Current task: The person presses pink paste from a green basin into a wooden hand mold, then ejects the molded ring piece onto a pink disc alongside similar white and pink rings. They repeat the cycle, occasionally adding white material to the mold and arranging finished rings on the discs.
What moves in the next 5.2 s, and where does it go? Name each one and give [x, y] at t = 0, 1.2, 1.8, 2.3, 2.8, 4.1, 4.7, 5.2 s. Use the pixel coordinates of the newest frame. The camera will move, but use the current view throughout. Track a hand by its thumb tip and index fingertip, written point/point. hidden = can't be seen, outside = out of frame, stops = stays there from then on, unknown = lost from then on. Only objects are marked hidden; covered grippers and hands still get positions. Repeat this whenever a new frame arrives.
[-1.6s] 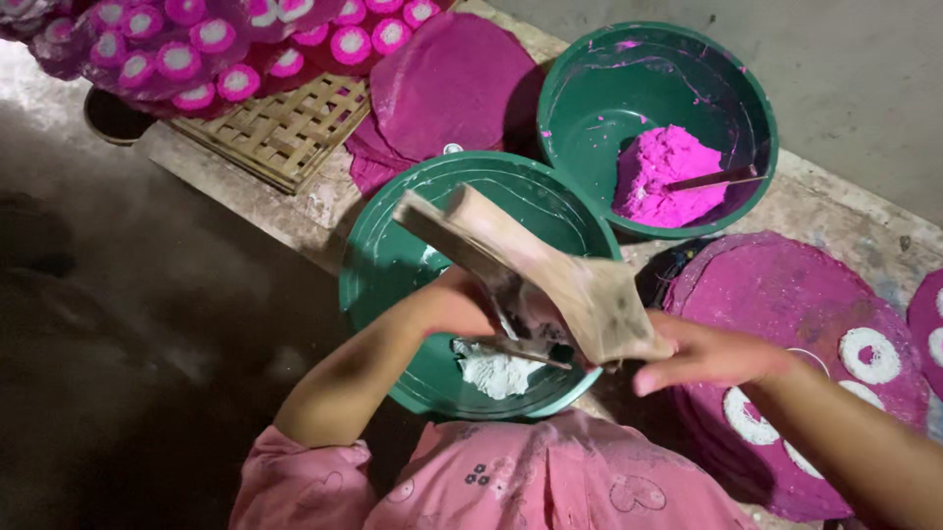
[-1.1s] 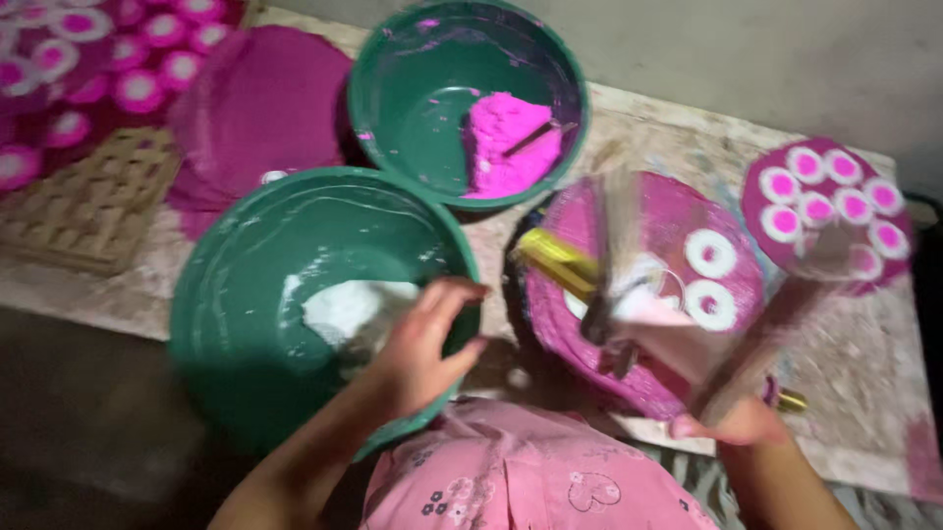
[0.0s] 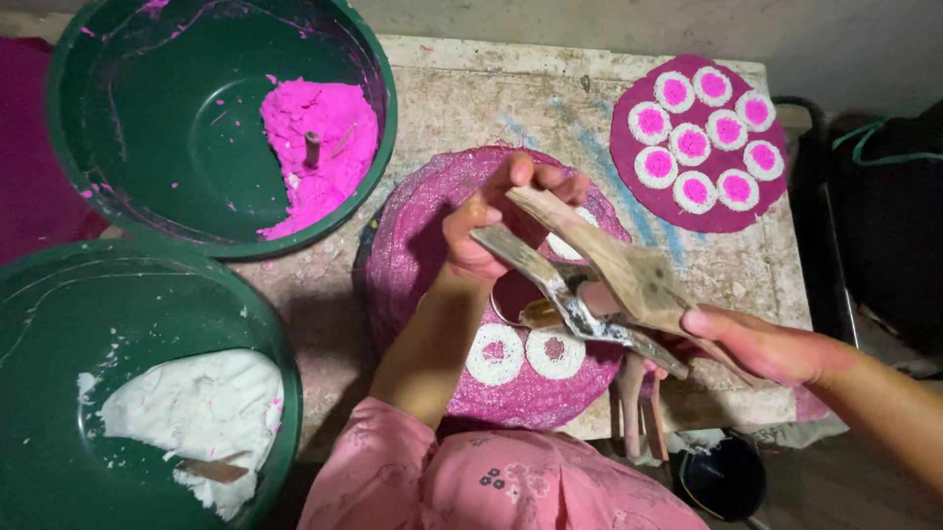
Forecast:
wooden dough press with brass nozzle: [611, 294] [556, 261] [690, 306] [790, 382] [748, 362] [649, 333] [618, 315] [492, 312]
thin white guide ring: [519, 297] [519, 297] [522, 294] [512, 272] [440, 316] stops
left hand: [487, 216]/[514, 188] [454, 153]/[475, 158] [534, 271]/[536, 212] [513, 312]/[505, 219] [372, 287]/[355, 253] [423, 334]/[422, 324] [357, 308]/[300, 286] [317, 236]/[358, 232]
right hand: [685, 315]/[641, 333] [599, 290]/[603, 324] [767, 354]/[695, 351] [844, 464]/[721, 393] [800, 447]/[681, 382] [710, 408]/[616, 353] [671, 375]/[600, 331] [541, 301]/[547, 340]

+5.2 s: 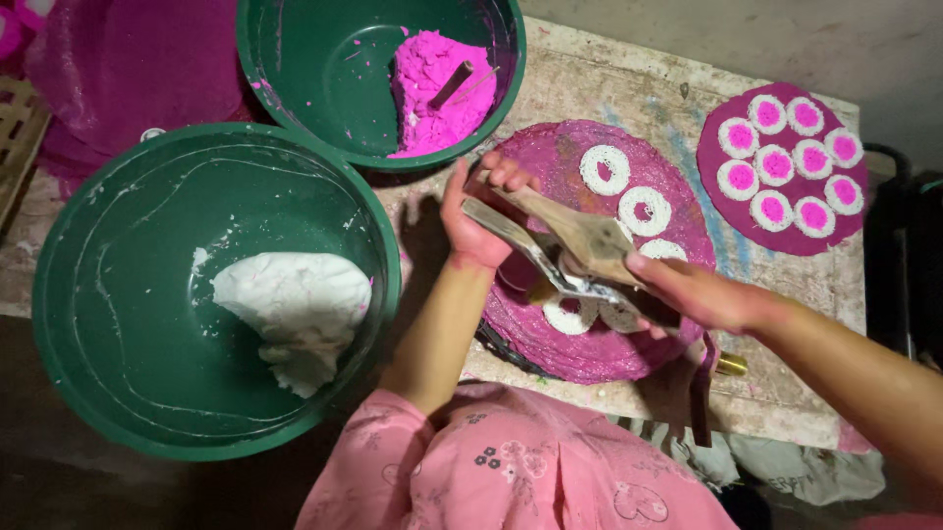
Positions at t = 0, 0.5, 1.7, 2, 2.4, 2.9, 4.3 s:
wooden dough press with brass nozzle: [586, 258] [547, 243] [737, 252] [772, 307] [797, 343] [581, 373] [126, 358]
thin white guide ring: [522, 268] [522, 268] [525, 262] [527, 255] [554, 213] stops
left hand: [452, 154]/[488, 157] [424, 169]/[450, 174] [525, 295]/[527, 212] [525, 283]/[523, 199] [557, 244]/[571, 152] [592, 392]/[628, 323] [124, 401]/[202, 369]
right hand: [630, 260]/[620, 305] [588, 253]/[607, 295] [795, 297]/[725, 312] [819, 360]/[726, 342] [835, 400]/[748, 369] [637, 428]/[649, 365] [222, 233]/[154, 234]

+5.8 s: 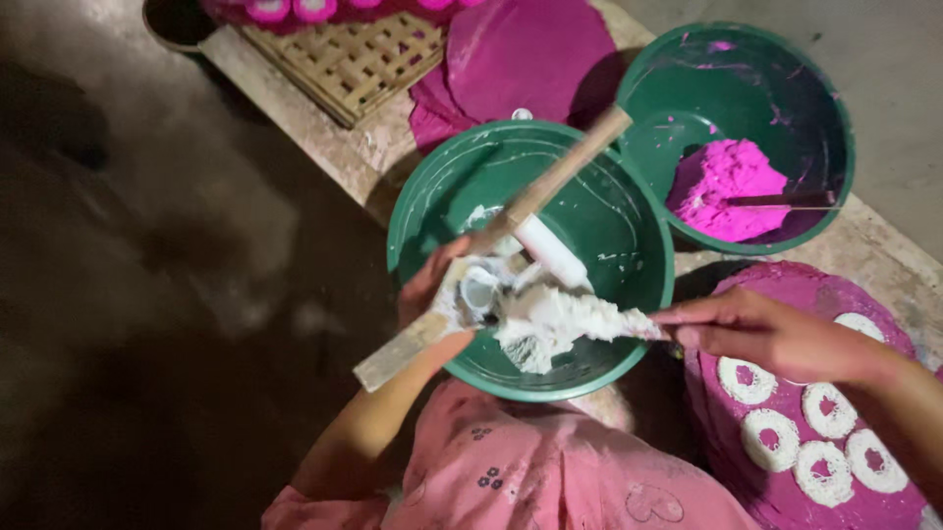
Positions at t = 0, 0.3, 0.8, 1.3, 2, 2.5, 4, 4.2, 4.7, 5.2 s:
wooden dough press with brass nozzle: [486, 287] [527, 278] [506, 271] [499, 264] [491, 244] [447, 216] [601, 321] [579, 361] [579, 352] [787, 396]
light wooden spatula: [611, 322] [575, 287] [558, 294] [550, 276] [559, 254] [554, 217] [615, 316] stops
left hand: [496, 284]/[474, 241] [538, 304]/[533, 256] [508, 294]/[505, 243] [498, 277]/[495, 222] [510, 262]/[503, 191] [480, 222]/[474, 197] [590, 365]/[607, 308] [581, 378]/[586, 326] [590, 391]/[611, 348] [730, 348]/[771, 277]
right hand: [670, 338]/[633, 320] [615, 315]/[601, 298] [625, 325]/[602, 298] [627, 313]/[604, 279] [626, 278]/[598, 257] [610, 257]/[599, 218] [739, 321]/[715, 266] [712, 450]/[684, 414] [640, 438]/[654, 379] [761, 528]/[731, 431]

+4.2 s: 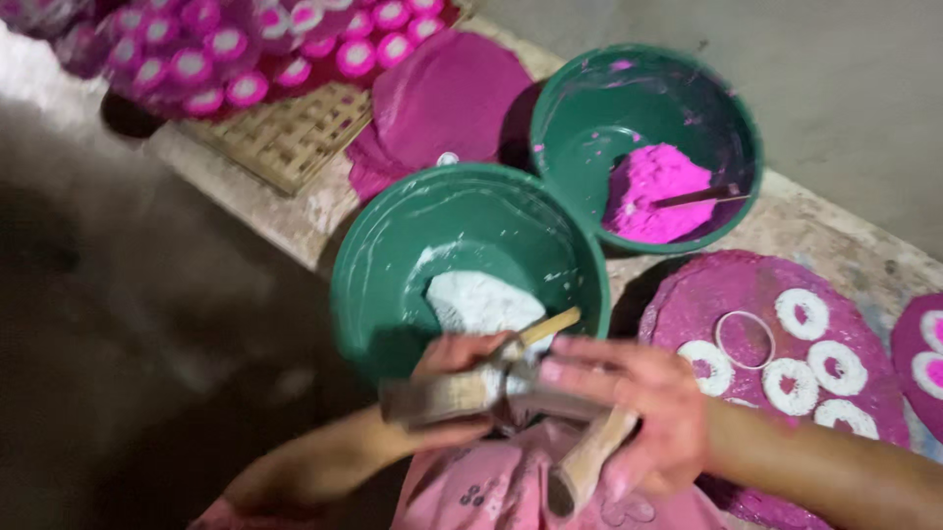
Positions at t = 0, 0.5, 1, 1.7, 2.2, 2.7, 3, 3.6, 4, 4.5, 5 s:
wooden dough press with brass nozzle: [508, 390] [511, 380] [725, 384] outside [868, 464] [896, 447] [857, 405] [780, 374] [808, 369] [777, 385] outside
thin white guide ring: [744, 340] [744, 340] [744, 340] [744, 340] [744, 340] [744, 340] [744, 340] [744, 340] [744, 340] [744, 340] [760, 378]
stack of pink mesh discs: [774, 375] [774, 375] [774, 375] [744, 382] [755, 381] [746, 377] stops
left hand: [523, 404]/[522, 352] [539, 414]/[554, 367] [663, 348]/[681, 276] [670, 298]/[672, 287] [699, 406]/[664, 335] [833, 324]/[901, 310] [774, 287]/[805, 269] [694, 248]/[712, 260] [734, 241]/[758, 256] [706, 262]/[734, 271] [709, 416]/[745, 337]
right hand: [624, 458]/[595, 427] [564, 457]/[561, 399] [726, 520]/[691, 426] outside outside/[825, 487] outside/[843, 500] [937, 474]/[856, 468] [839, 421]/[785, 456] [855, 419]/[824, 447] [828, 433]/[800, 477] outside

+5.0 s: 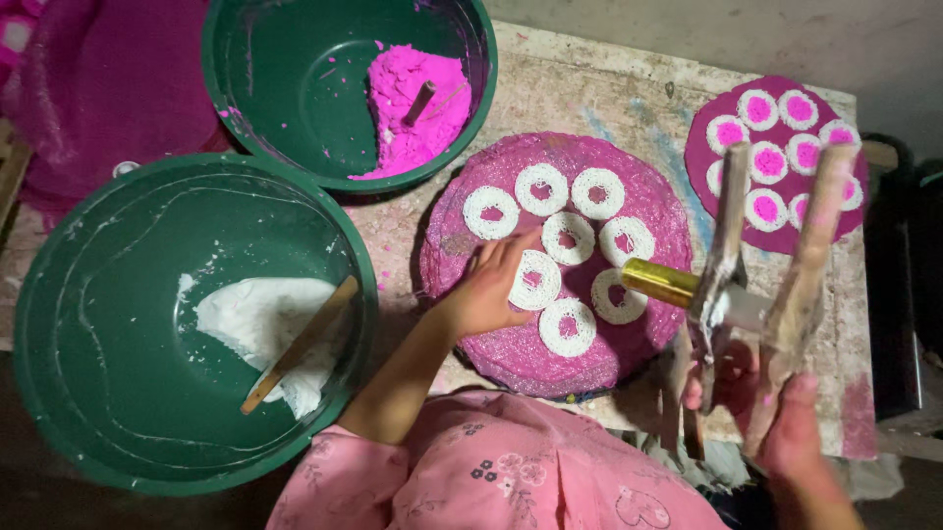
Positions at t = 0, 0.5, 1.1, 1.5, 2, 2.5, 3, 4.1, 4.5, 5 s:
wooden dough press with brass nozzle: [744, 312] [766, 329] [726, 302] [700, 299] [673, 299] [533, 290] [524, 279] [697, 278] [795, 311] [833, 330]
thin white guide ring: [530, 280] [490, 277] [466, 325] [466, 325] [485, 321] [488, 312] [488, 312] [490, 309] [443, 356] [548, 362]
left hand: [529, 319]/[532, 231] [494, 298]/[470, 217] [439, 281]/[434, 248] [480, 339]/[444, 288] [506, 328]/[459, 266] [378, 219]/[415, 223] [399, 225]/[417, 233] [512, 338]/[466, 277] [479, 377]/[416, 334] [553, 403]/[531, 325]
right hand: [817, 383]/[709, 347] [817, 406]/[710, 350] [782, 381]/[680, 337] [759, 370]/[667, 331] [708, 349]/[648, 336] [582, 294]/[596, 341] [567, 296]/[589, 309] [752, 333]/[685, 339] [779, 349]/[773, 368] [818, 361]/[784, 373]

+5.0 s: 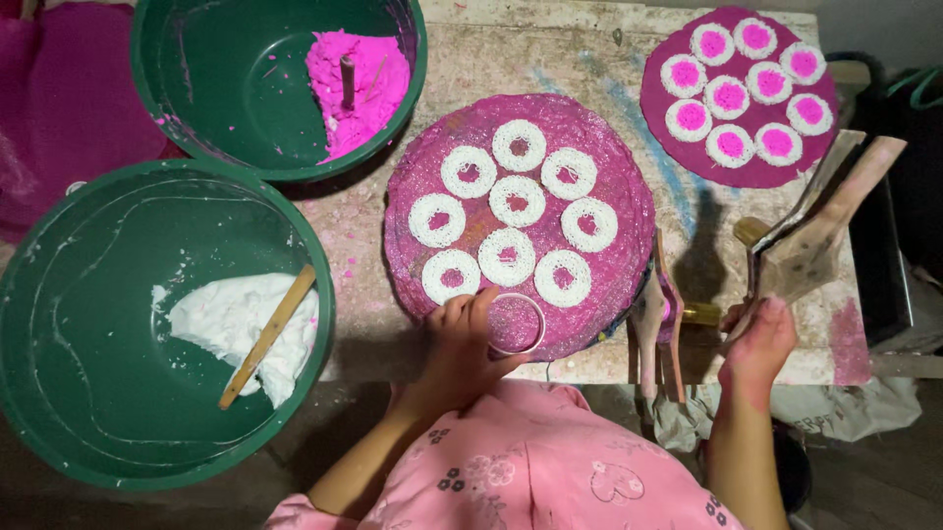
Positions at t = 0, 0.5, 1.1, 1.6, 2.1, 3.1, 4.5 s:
wooden dough press with brass nozzle: [796, 253] [698, 260] [324, 517] [152, 418] [166, 351] [118, 376] [181, 339]
light wooden spatula: [267, 337] [267, 337] [267, 337] [267, 337] [249, 362] [150, 325] [126, 368]
left hand: [525, 363]/[493, 290] [510, 341]/[475, 275] [305, 525]/[348, 466] [152, 475]/[170, 436] [194, 388]/[210, 370] [135, 393]/[148, 359] [211, 348]/[164, 295]
right hand: [783, 286]/[754, 304] [672, 331]/[682, 316] [414, 521]/[393, 435] [307, 415]/[302, 373] [295, 319]/[260, 290] [234, 298]/[213, 290] [200, 358]/[188, 345]

